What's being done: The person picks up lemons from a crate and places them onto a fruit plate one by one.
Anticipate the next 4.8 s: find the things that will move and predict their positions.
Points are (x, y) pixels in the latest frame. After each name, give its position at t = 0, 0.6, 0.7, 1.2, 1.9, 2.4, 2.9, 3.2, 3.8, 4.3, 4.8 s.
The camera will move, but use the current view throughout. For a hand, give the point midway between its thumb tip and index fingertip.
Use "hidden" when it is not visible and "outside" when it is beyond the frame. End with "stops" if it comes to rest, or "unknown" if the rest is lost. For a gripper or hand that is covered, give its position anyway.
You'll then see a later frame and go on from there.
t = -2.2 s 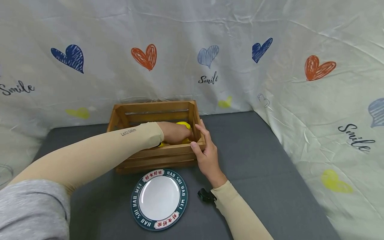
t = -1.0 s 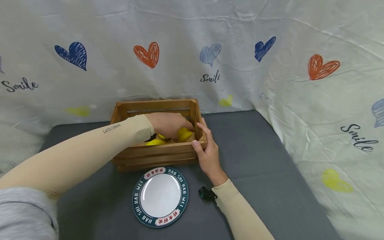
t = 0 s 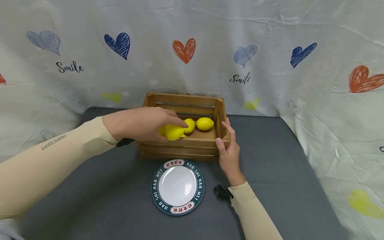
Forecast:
yellow lemon: (173, 132) (168, 167) (167, 170) (169, 176) (170, 178) (171, 177) (170, 173) stops
left hand: (176, 137) (170, 171) (169, 174) (169, 178) (170, 178) (172, 178) (180, 171) (190, 155) (197, 126) (202, 123) (208, 125)

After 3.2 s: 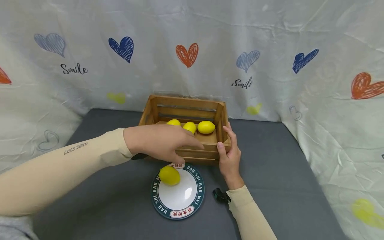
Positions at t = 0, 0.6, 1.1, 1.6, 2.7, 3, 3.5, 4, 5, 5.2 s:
yellow lemon: (206, 127) (206, 127) (206, 127) (209, 128) (207, 132) (207, 133) (207, 128) (199, 125) (191, 145) (193, 153)
left hand: (192, 158) (198, 129) (204, 126) (209, 129) (208, 133) (208, 134) (208, 130) (199, 128) (194, 150) (194, 159)

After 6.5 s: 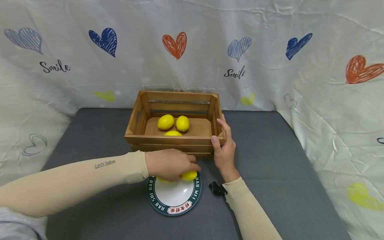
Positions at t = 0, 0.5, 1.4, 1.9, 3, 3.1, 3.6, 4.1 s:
left hand: (190, 175) (188, 177) (187, 177) (191, 173) (177, 117) (176, 117) (174, 120) (172, 122)

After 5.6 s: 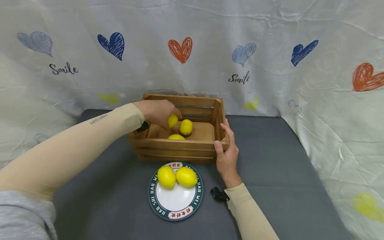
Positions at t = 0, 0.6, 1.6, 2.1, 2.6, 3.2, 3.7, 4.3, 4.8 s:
yellow lemon: (172, 121) (169, 121) (161, 141) (160, 177) (163, 200) (164, 202) (165, 202) (163, 198) (163, 198)
left hand: (173, 124) (171, 125) (165, 147) (161, 180) (161, 204) (163, 207) (165, 208) (170, 195) (183, 153)

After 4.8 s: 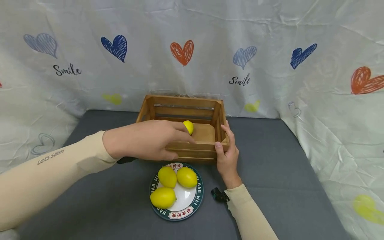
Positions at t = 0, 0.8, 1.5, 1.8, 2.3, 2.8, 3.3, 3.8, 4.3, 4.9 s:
yellow lemon: (188, 127) (188, 127) (189, 128) (190, 129) (189, 131) (189, 129) (183, 124) (174, 124) (173, 130) (179, 161)
left hand: (184, 153) (187, 127) (190, 129) (190, 131) (189, 133) (189, 133) (184, 129) (177, 130) (178, 137) (183, 172)

